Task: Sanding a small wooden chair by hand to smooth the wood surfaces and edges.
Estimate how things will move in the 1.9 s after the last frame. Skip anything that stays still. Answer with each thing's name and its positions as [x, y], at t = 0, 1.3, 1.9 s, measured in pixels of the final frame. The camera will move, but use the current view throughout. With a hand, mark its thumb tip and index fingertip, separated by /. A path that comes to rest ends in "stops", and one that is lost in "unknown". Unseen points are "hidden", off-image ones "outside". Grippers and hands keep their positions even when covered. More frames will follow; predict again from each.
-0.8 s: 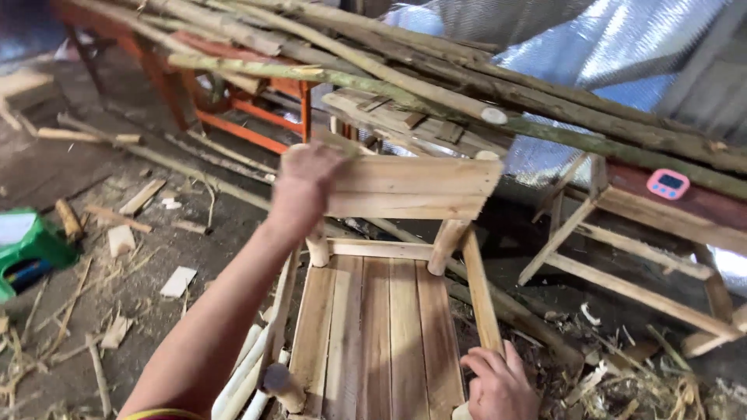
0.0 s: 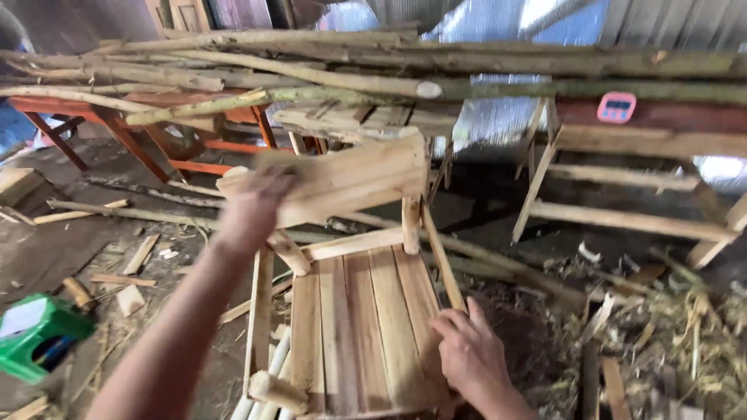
small wooden chair: [350, 280] [351, 283] [369, 276]
dark red sandpaper sheet: [280, 175] [449, 236] [474, 309]
left hand: [279, 205]/[302, 176] [293, 384]/[269, 359] [262, 293]/[233, 275]
right hand: [449, 341]/[436, 328] [460, 241]/[438, 249] [484, 334]/[484, 318]

